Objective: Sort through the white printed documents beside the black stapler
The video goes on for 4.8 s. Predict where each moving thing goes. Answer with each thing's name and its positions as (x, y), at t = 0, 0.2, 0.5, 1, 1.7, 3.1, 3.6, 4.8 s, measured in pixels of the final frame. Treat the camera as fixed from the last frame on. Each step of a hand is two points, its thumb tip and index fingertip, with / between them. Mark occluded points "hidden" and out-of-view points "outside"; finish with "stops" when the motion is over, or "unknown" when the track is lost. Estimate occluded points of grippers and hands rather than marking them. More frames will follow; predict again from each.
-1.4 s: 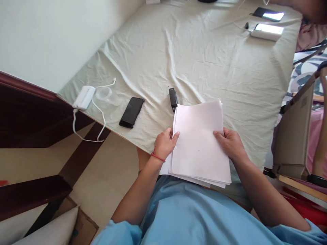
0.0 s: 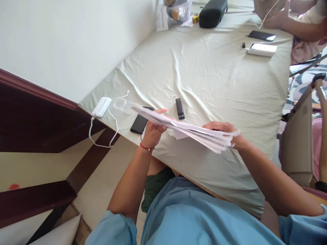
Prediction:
stack of white paper sheets: (188, 129) (192, 102) (192, 142) (197, 161) (194, 160) (194, 146) (194, 149) (195, 151)
left hand: (165, 122)/(165, 110) (170, 122)/(171, 117) (171, 138)/(177, 136) (177, 163)/(181, 159) (176, 176)/(179, 172) (183, 132)/(185, 135) (181, 127)/(185, 133) (176, 122)/(174, 125)
right hand: (206, 135)/(205, 134) (208, 127)/(207, 130) (204, 144)/(204, 145) (207, 160)/(206, 158) (208, 170)/(204, 165) (204, 111)/(201, 108) (199, 115)/(195, 116) (191, 116)/(190, 119)

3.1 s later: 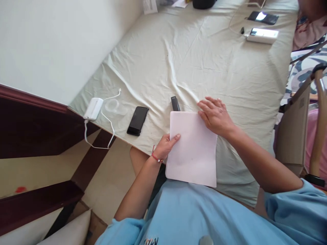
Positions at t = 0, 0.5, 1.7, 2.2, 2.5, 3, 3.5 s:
stack of white paper sheets: (192, 148) (192, 150) (193, 150) (198, 144) (200, 145) (204, 151) (198, 133)
left hand: (181, 135)/(183, 136) (179, 131)/(183, 134) (173, 123)/(172, 126) unknown
right hand: (201, 113)/(198, 108) (197, 116)/(193, 117) (189, 115)/(187, 119) (194, 111)/(193, 113) (189, 115)/(175, 110) (196, 113)/(191, 102) (234, 120)/(214, 117)

